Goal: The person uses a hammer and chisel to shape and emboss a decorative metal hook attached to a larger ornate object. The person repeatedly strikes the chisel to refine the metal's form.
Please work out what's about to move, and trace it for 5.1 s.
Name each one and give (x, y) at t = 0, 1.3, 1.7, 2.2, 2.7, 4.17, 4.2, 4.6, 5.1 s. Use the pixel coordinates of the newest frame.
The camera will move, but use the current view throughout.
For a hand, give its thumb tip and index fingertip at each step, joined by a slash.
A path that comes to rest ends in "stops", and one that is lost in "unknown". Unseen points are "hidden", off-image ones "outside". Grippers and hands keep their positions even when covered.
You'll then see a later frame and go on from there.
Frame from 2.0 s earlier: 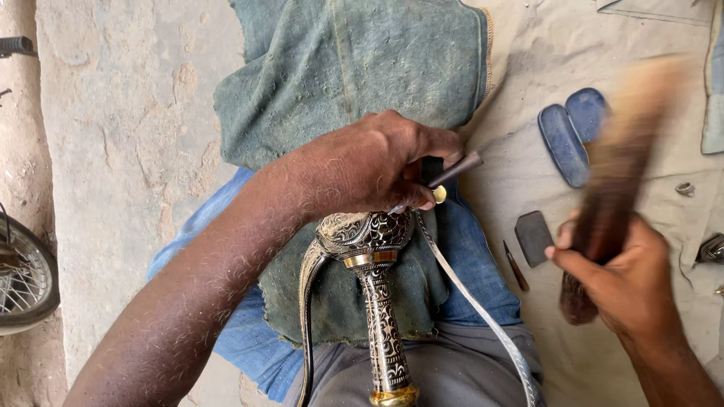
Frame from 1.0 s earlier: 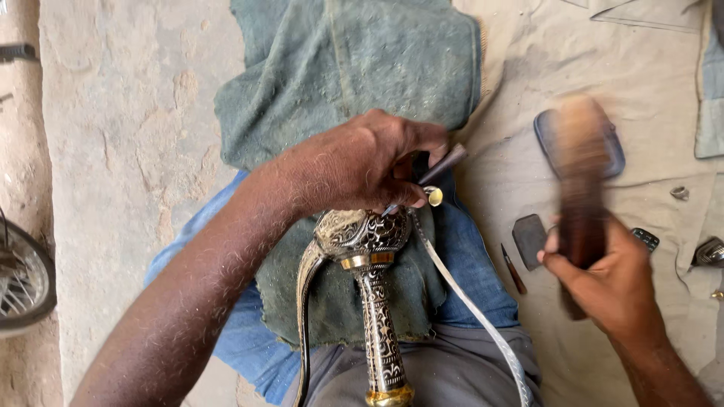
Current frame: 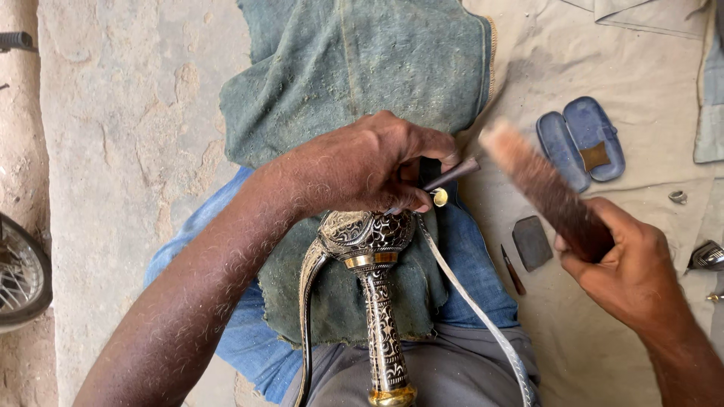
wooden mallet stick: (550, 194) (631, 318) (620, 316) (615, 255) (609, 289) (526, 273) (529, 267) (592, 287) (540, 272)
steel chisel: (439, 182) (257, 188) (204, 248) (411, 227) (437, 252) (445, 256) stops
left hand: (428, 214)/(454, 161) (272, 189)/(260, 171) (217, 260)/(207, 248) (407, 252)/(415, 219) (431, 255)/(469, 236) (430, 248)/(460, 241) (429, 245)/(456, 240) (430, 238)/(478, 241) (428, 241)/(467, 238)
right hand: (556, 251)/(563, 221) (533, 310)/(560, 289) (526, 310)/(548, 296) (500, 302)/(516, 277) (517, 298)/(536, 289) (529, 303)/(544, 299) (530, 304)/(546, 299) (531, 303)/(551, 298) (534, 299)/(558, 300)

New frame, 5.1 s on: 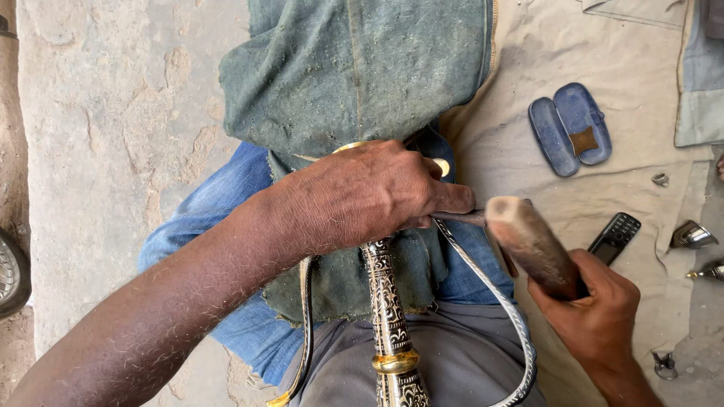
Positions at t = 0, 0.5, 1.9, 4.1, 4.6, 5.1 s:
wooden mallet stick: (534, 246) (547, 248) (483, 243) hidden hidden hidden
steel chisel: (450, 216) (448, 217) (328, 184) (335, 184) (339, 186) (325, 198)
left hand: (432, 201)/(469, 200) (430, 203)/(473, 201) (351, 221)/(332, 206) (346, 216)/(346, 186) (351, 220)/(348, 194) (343, 227)/(337, 199)
right hand: (528, 273)/(551, 272) (538, 278)/(556, 270) (470, 271)/(477, 261) unknown

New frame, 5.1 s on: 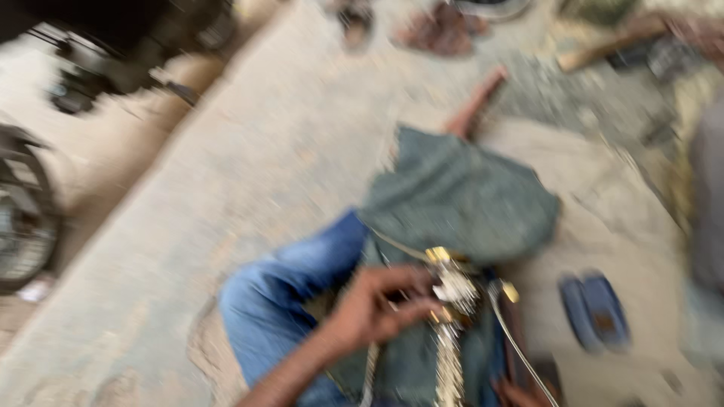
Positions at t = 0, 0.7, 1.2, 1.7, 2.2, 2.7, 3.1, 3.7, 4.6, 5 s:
wooden mallet stick: hidden (678, 366) (554, 298) (585, 292) (703, 342) (667, 346) (677, 360) (669, 361) (680, 261) (575, 244)
steel chisel: (428, 287) (497, 286) (503, 305) (506, 301) (510, 304) (514, 306) (516, 307) (518, 310) (490, 271) (483, 271)
left hand: (437, 314)/(435, 292) (493, 311)/(500, 282) (491, 318)/(507, 293) (495, 318)/(510, 288) (499, 319)/(520, 294) (502, 321)/(528, 299) (504, 321)/(531, 299) (503, 322)/(531, 304) (492, 296)/(489, 269) (487, 295)/(476, 275)

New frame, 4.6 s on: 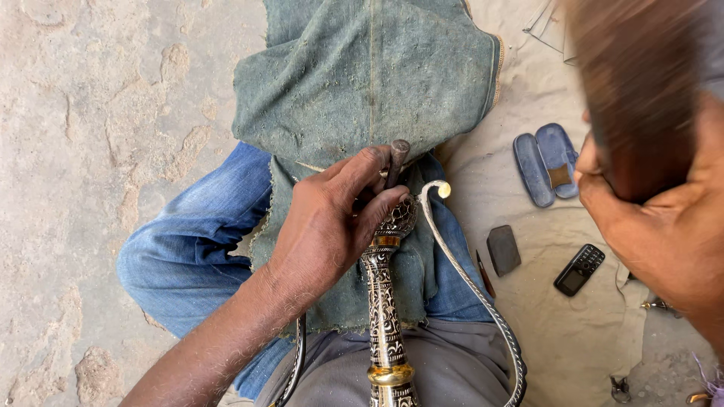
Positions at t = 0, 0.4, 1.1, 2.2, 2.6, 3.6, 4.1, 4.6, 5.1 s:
wooden mallet stick: (639, 90) (505, 97) (680, 206) (670, 166) (526, 229) (700, 181) (683, 254) (681, 132) (656, 110)
steel chisel: (395, 167) (387, 170) (415, 181) (408, 194) (403, 205) (404, 208) (413, 198) (410, 165) (423, 180)
left hand: (402, 199)/(393, 166) (397, 199)/(379, 177) (417, 212)/(403, 182) (409, 224)/(399, 196) (408, 229)/(412, 194) (399, 232)/(398, 199) (408, 223)/(417, 179) (412, 199)/(398, 168) (413, 206)/(428, 160)
right hand: (579, 168)/(587, 122) (604, 167)/(580, 120) (611, 230)/(639, 186) (606, 255)/(621, 241) (591, 276)/(598, 256) (576, 271)/(601, 253) (597, 263)/(645, 206) (580, 239)/(603, 207) (556, 205)/(576, 181)

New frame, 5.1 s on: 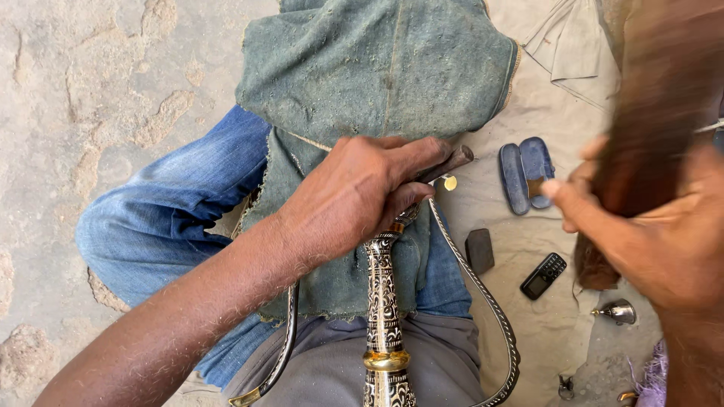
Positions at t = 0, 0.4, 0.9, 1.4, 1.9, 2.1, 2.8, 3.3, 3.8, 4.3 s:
wooden mallet stick: (654, 130) (536, 175) (532, 236) (484, 254) (569, 229) (600, 233) (546, 229) (476, 207) (691, 225) (596, 253)
steel chisel: (441, 168) (442, 170) (264, 272) (277, 270) (393, 184) (404, 186) (411, 187) (414, 190) (417, 193) (419, 207)
left hand: (428, 194)/(449, 150) (429, 193)/(445, 151) (272, 281)/(266, 254) (301, 283)/(289, 255) (387, 209)/(391, 177) (399, 212)/(400, 181) (402, 212)/(409, 176) (402, 219)/(416, 181) (404, 220)/(422, 180) (401, 227)/(428, 190)
right hand: (553, 209)/(573, 188) (556, 237)/(580, 222) (538, 283)/(520, 202) (462, 284)/(471, 221) (498, 301)/(530, 232) (522, 313)/(554, 257) (565, 287)/(583, 240) (523, 251)/(537, 238) (561, 287)/(597, 268) (564, 308)/(602, 278)

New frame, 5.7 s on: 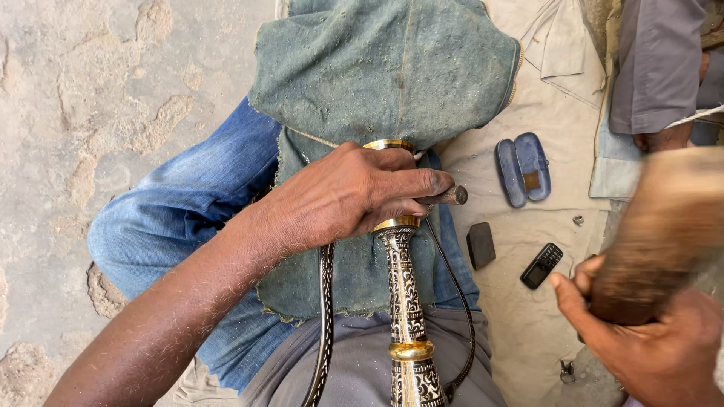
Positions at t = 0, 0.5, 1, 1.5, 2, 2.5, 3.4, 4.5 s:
wooden mallet stick: (656, 237) (572, 238) (552, 237) (632, 223) (686, 241) (662, 241) (683, 242) (654, 242)
steel chisel: (440, 198) (440, 199) (437, 199) (433, 199) (429, 203) (429, 205) (427, 205) (420, 208)
left hand: (425, 218)/(451, 182) (424, 216)/(450, 183) (420, 217)/(448, 183) (418, 218)/(441, 185) (414, 218)/(438, 184) (413, 220)/(440, 189) (412, 221)/(440, 189) (406, 218)/(430, 190)
right hand: (561, 292)/(595, 263) (568, 286)/(591, 265) (575, 289)/(598, 260) (577, 291)/(595, 258) (574, 290)/(607, 265) (573, 287)/(611, 259) (579, 293)/(607, 266) (565, 291)/(597, 269)

